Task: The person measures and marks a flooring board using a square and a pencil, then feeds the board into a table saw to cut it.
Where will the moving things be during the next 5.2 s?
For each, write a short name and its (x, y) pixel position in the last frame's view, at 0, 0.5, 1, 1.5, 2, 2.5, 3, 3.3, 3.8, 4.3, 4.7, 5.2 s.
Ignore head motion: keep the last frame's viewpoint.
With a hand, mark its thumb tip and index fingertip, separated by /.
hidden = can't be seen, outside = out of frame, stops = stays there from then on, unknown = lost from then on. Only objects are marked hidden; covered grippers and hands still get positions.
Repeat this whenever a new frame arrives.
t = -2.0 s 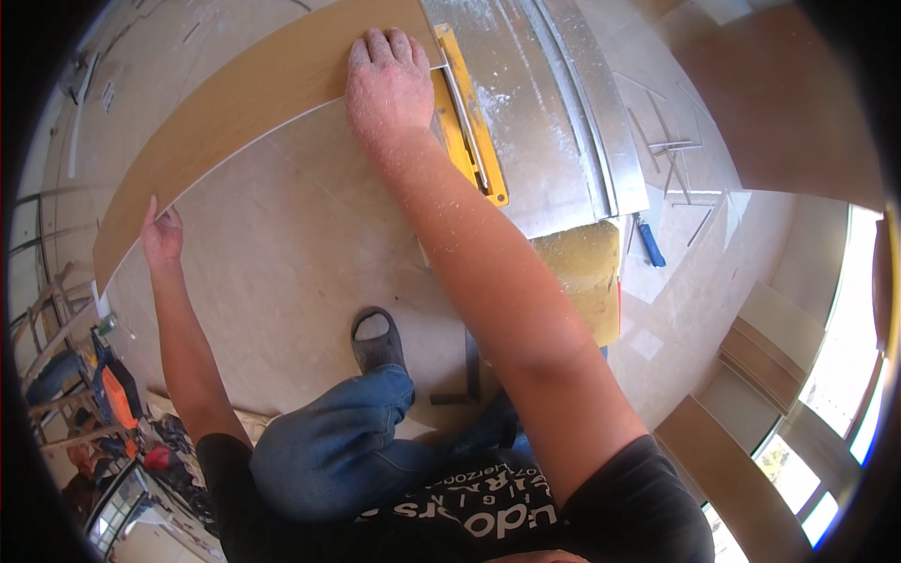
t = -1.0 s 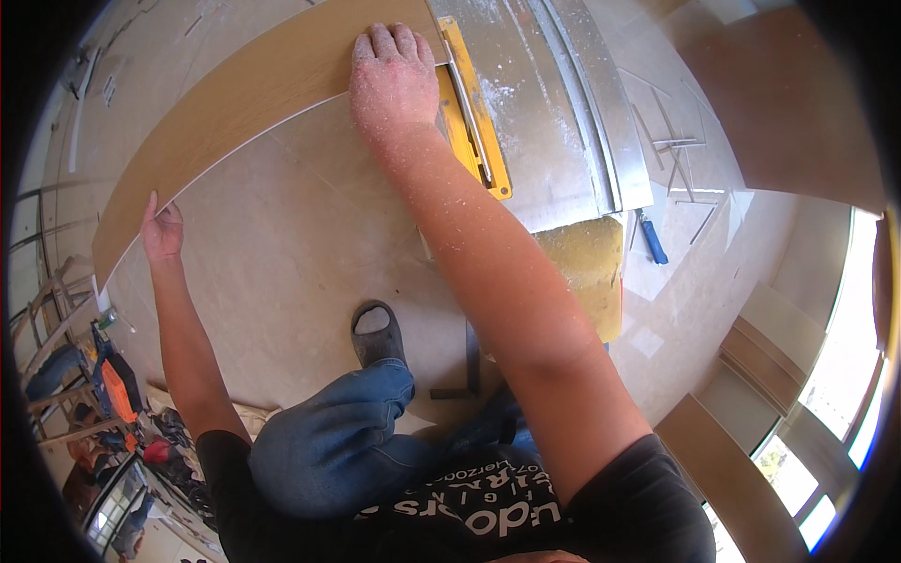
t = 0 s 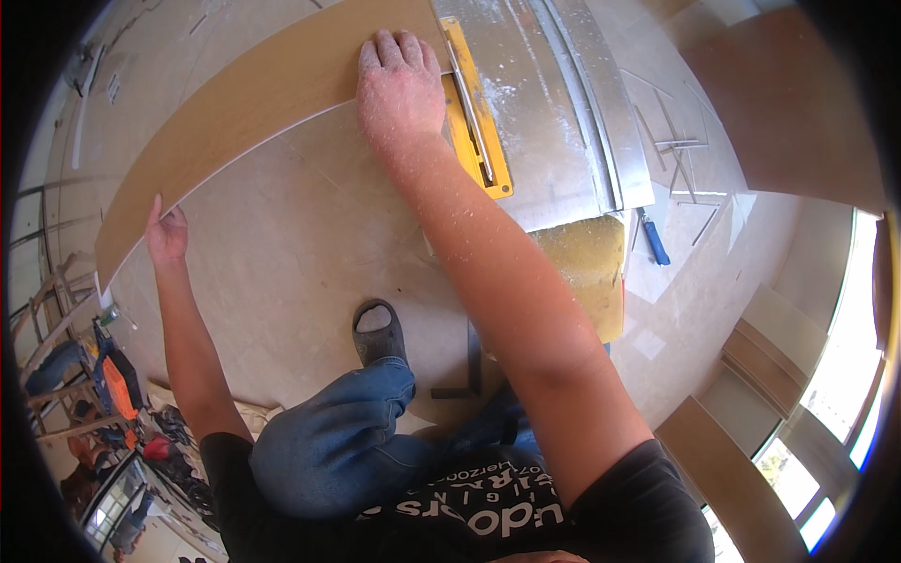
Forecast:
long wood-grain flooring board: (253, 94) (255, 99) (256, 102) (257, 110) (257, 115) (258, 119) (259, 130) (260, 132) (262, 137) (263, 145) (265, 149) (267, 155)
left hand: (157, 198)/(157, 187) (158, 204)/(157, 194) (159, 208)/(158, 196) (160, 213)/(159, 202) (160, 218)/(159, 206) (161, 223)/(160, 210) (162, 228)/(161, 215) (163, 230)/(163, 217) (164, 237)/(164, 222) (166, 241)/(165, 228) (167, 245)/(166, 231) (167, 250)/(167, 235)

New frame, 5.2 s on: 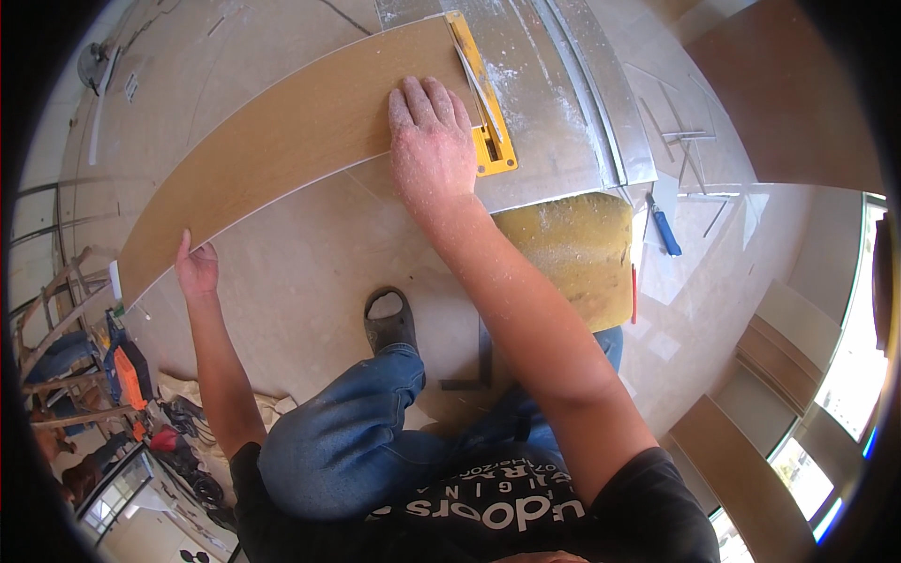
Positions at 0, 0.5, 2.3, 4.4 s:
long wood-grain flooring board: (286, 139) (288, 144) (298, 158) (304, 170)
left hand: (185, 232)/(185, 219) (186, 236)/(186, 223) (190, 252)/(189, 238) (191, 261)/(191, 246)
right hand: (407, 128)/(403, 92) (409, 134)/(405, 97) (414, 155)/(411, 117) (416, 170)/(416, 129)

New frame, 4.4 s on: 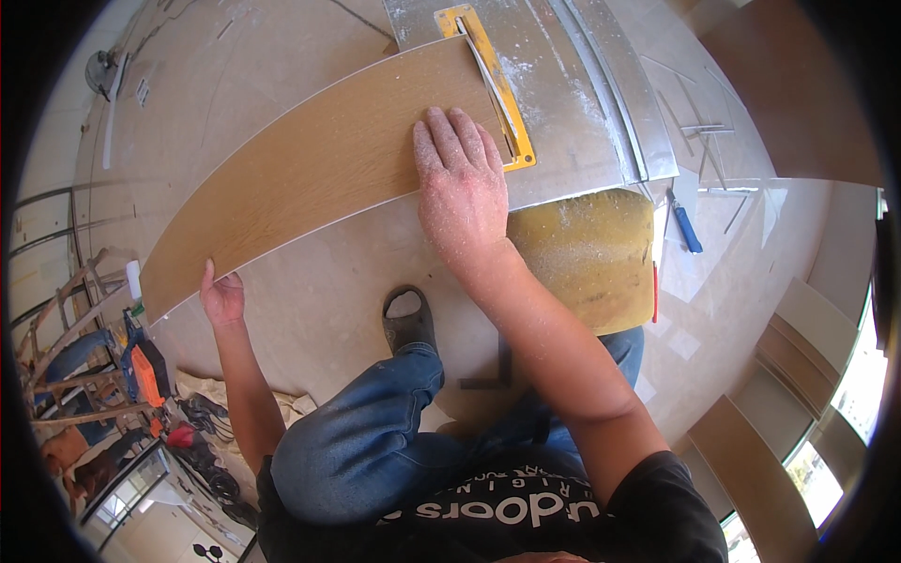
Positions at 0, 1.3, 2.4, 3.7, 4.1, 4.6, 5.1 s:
long wood-grain flooring board: (318, 169) (322, 170) (290, 186) (252, 138) (112, 139) (69, 211) (92, 268)
left hand: (207, 261)/(206, 247) (207, 265)/(207, 248) (188, 310)/(185, 293) (168, 368)/(157, 342) (124, 385)/(119, 366) (143, 451)/(131, 430) (157, 477)/(142, 459)
right hand: (431, 167)/(430, 125) (434, 172)/(432, 128) (689, 45)/(690, 6) unknown

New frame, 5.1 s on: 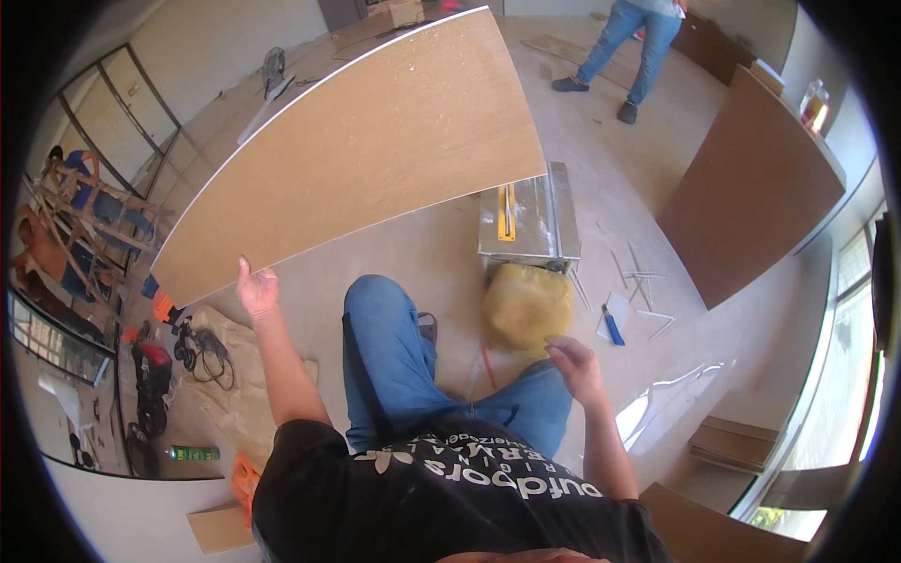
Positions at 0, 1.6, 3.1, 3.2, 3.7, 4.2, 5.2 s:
long wood-grain flooring board: (359, 162) hidden hidden hidden outside outside outside
red pencil: (489, 369) (489, 369) (557, 358) (559, 356) (570, 338) (587, 274) (521, 261)
blue utility knife: (611, 327) (611, 327) (611, 327) (611, 327) (611, 327) (611, 327) (600, 348)
left hand: (243, 261)/(247, 246) (537, 405)/(535, 404) (552, 364)/(554, 356) (554, 361)/(556, 354) (563, 344)/(567, 337) (591, 266)/(599, 252) (527, 254)/(531, 259)

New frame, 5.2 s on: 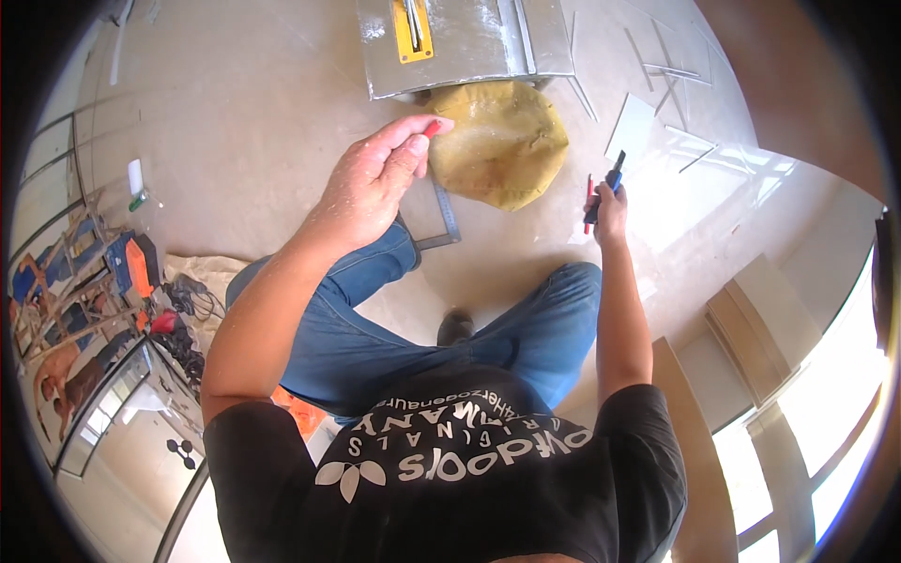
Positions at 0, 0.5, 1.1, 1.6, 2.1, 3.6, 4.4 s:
red pencil: (429, 131) (507, 162) (499, 221) (516, 240) (524, 253) hidden (495, 229)
blue utility knife: (608, 186) (587, 233) (551, 245) (534, 260) (534, 269) (531, 263) (528, 253)
left hand: (429, 136)/(448, 126) (458, 112)/(451, 91) (493, 219)/(521, 187) (504, 234)/(532, 212) (524, 249)/(540, 218) (507, 231)/(534, 213) (502, 222)/(527, 201)
right hand: (601, 185)/(602, 182) (575, 206)/(568, 196) (538, 235)/(539, 217) (529, 261)/(550, 230) (529, 267)/(550, 236) (526, 264)/(545, 233) (523, 253)/(544, 220)

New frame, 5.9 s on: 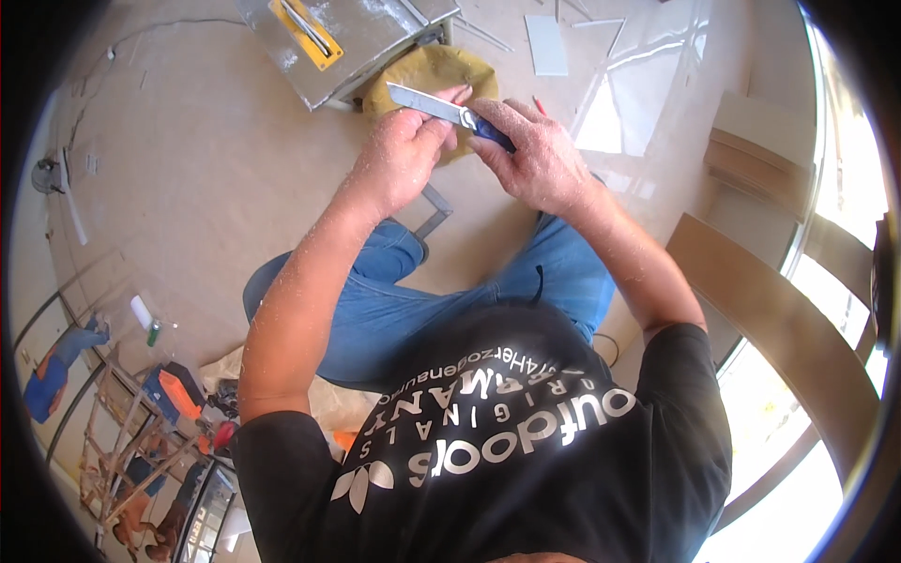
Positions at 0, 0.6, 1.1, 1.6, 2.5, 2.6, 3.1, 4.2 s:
red pencil: hidden hidden hidden (446, 111) (449, 102) (452, 100) (449, 86) (467, 74)
blue utility knife: (469, 120) (472, 117) (473, 116) (500, 95) (547, 58) (544, 65) (529, 59) (485, 84)
left hand: (448, 121)/(464, 98) (449, 116)/(467, 94) (452, 117)/(470, 96) (446, 129)/(461, 112) (452, 107)/(469, 91) (452, 106)/(469, 91) (448, 94)/(465, 78) (465, 82)/(477, 69)
right hand: (483, 139)/(479, 102) (483, 138)/(481, 103) (482, 140)/(477, 101) (508, 121)/(510, 90) (521, 89)/(528, 65) (532, 78)/(540, 57) (524, 72)/(529, 56) (496, 104)/(495, 74)

